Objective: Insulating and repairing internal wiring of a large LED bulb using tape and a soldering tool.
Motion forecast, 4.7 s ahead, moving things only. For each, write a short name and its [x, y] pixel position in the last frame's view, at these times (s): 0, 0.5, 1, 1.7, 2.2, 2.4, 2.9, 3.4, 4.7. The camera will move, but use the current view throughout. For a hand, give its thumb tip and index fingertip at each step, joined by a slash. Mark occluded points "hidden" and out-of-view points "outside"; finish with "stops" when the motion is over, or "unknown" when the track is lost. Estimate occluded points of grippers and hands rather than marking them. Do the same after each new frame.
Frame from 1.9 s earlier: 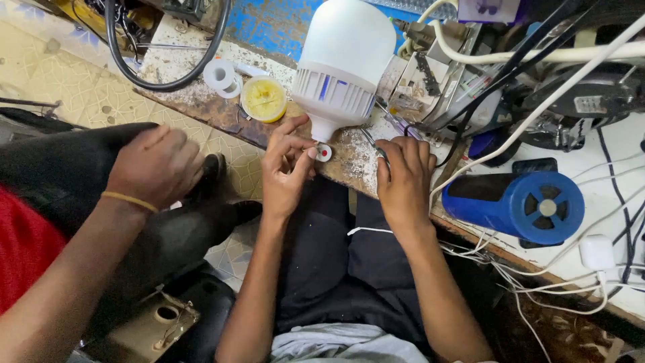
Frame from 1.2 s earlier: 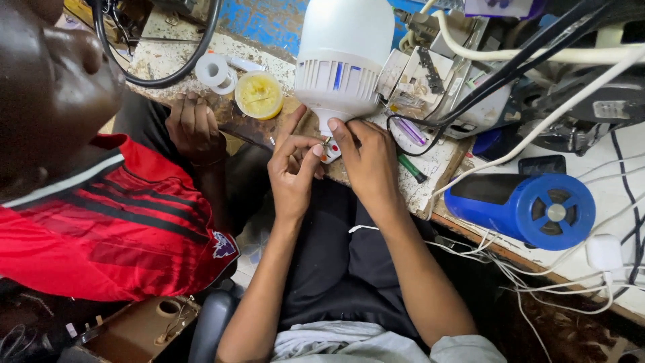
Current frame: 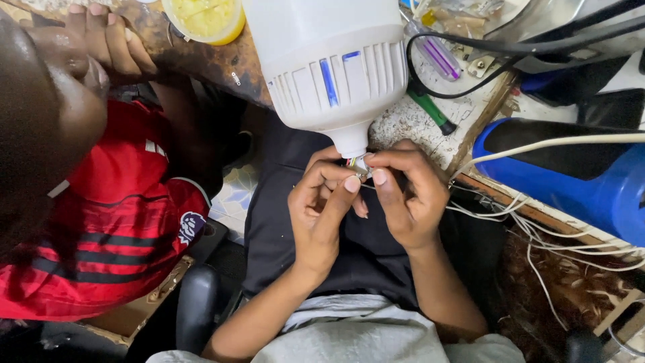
right hand: [380, 167]/[369, 157] [363, 179]/[361, 170] [367, 180]/[361, 177] [367, 179]/[363, 176] [365, 181]/[360, 168] [363, 180]/[359, 169] [362, 181]/[360, 172] [363, 180]/[358, 172] [361, 176]/[357, 170]

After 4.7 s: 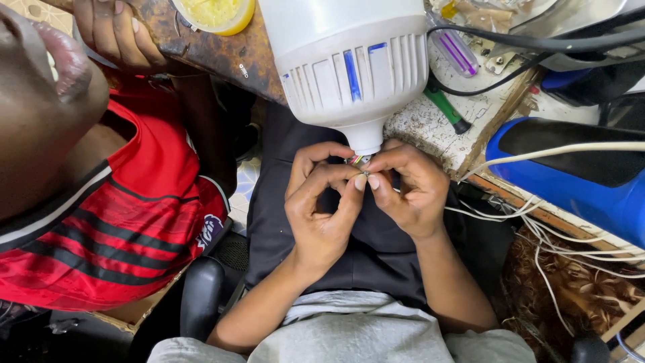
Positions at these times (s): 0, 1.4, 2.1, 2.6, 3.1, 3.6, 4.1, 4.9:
large white LED bulb: [347, 61] [347, 59] [348, 59] [346, 45] [348, 48] stops

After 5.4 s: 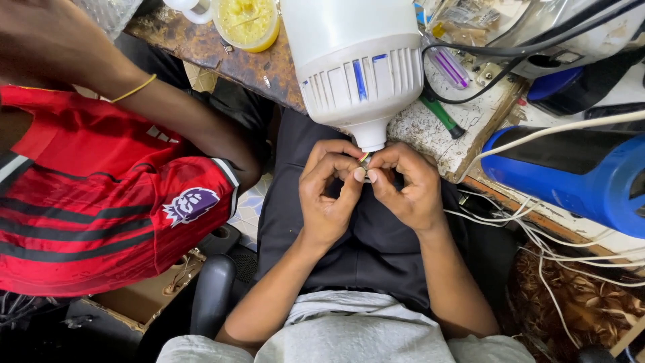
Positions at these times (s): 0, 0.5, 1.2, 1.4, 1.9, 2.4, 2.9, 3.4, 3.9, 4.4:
small white cap with circuit board: [366, 165] [365, 166] [365, 162] [367, 154] [361, 148] [363, 153] [365, 153] [381, 156] [385, 155] [385, 153]
left hand: [360, 167]/[361, 172] [354, 162]/[357, 169] [354, 158]/[361, 157] [359, 148]/[364, 148] [344, 134]/[350, 136] [332, 123]/[324, 137] [323, 123]/[319, 129] [386, 171]/[386, 149] [397, 159]/[395, 148] [393, 162]/[389, 152]
right hand: [372, 166]/[368, 162] [378, 166]/[373, 165] [380, 159]/[373, 157] [384, 154]/[377, 150] [386, 142]/[379, 139] [388, 150]/[382, 147] [390, 152]/[384, 149] [412, 154]/[406, 150] [408, 152]/[404, 147] [406, 151]/[402, 146]

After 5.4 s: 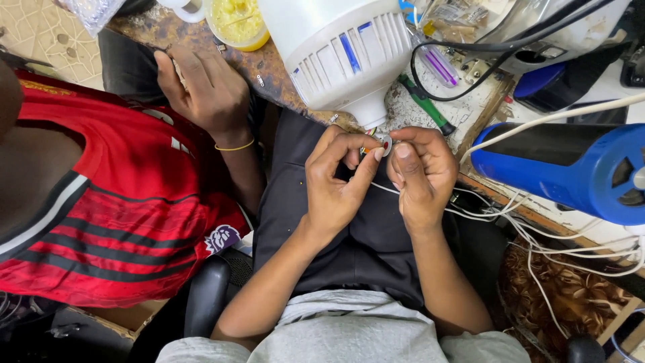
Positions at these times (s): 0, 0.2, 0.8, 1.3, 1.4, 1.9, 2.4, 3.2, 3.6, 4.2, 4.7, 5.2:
white solder wire spool: [185, 8] [185, 8] [185, 8] [185, 8] [185, 8] [185, 8] [185, 8] [185, 8] [185, 8] outside outside [361, 211]
left hand: [382, 149]/[377, 143] [380, 149]/[377, 142] [380, 154]/[379, 146] [379, 153]/[378, 140] [380, 154]/[379, 140] [377, 153]/[375, 148] [362, 152]/[362, 165] [331, 144]/[346, 156] [206, 82]/[194, 54] outside/[187, 3] [134, 5]/outside [337, 214]/[343, 195]
right hand: [400, 145]/[393, 133] [394, 146]/[389, 134] [390, 148]/[389, 143] [390, 150]/[388, 144] [390, 150]/[388, 144] [400, 146]/[397, 141] [398, 149]/[395, 146] [399, 144]/[397, 144] [398, 147]/[405, 135] [419, 204]/[417, 194] [409, 201]/[403, 192] [395, 245]/[432, 183]

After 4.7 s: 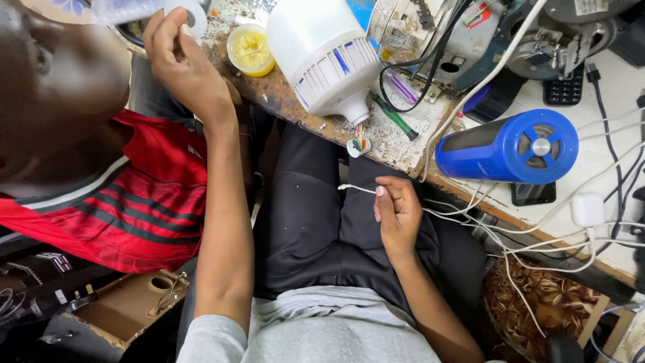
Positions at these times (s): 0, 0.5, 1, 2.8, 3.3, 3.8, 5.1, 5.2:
white solder wire spool: [185, 20] [334, 170] [365, 207] [277, 246] [306, 263] [309, 248] [341, 194] [348, 196]
left hand: [180, 34]/[183, 14] [317, 172]/[322, 161] [368, 239]/[366, 183] [310, 241]/[306, 250] [340, 264]/[331, 273] [345, 245]/[335, 240] [361, 178]/[357, 184] [368, 182]/[364, 187]
right hand: [382, 188]/[377, 183] [368, 216]/[397, 168] [382, 217]/[371, 195] unknown

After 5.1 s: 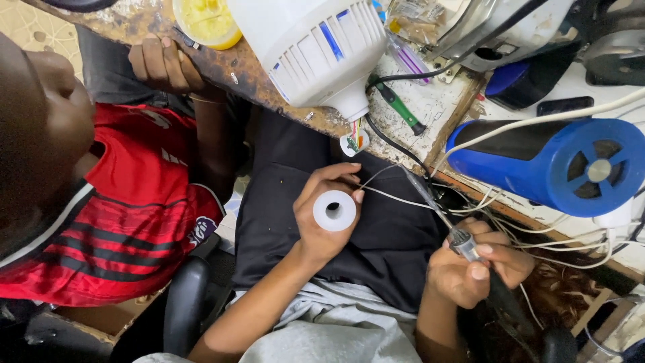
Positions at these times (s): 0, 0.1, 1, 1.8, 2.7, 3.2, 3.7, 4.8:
white solder wire spool: [335, 211] [344, 214] [379, 208] [338, 213] [304, 194] [307, 191] stops
soldering iron: [466, 246] [470, 250] [486, 270] [472, 253] [444, 223] [441, 218] stops
left hand: [360, 190]/[355, 196] [369, 195]/[363, 199] [381, 205]/[378, 200] [361, 196]/[352, 202] [331, 176]/[327, 184] [334, 175]/[329, 185] stops
right hand: [480, 264]/[487, 254] [485, 268]/[493, 258] [505, 288]/[512, 275] [487, 267]/[495, 257] [449, 234]/[459, 226] [446, 228]/[456, 219] [443, 232]/[455, 223] [441, 232]/[454, 222]

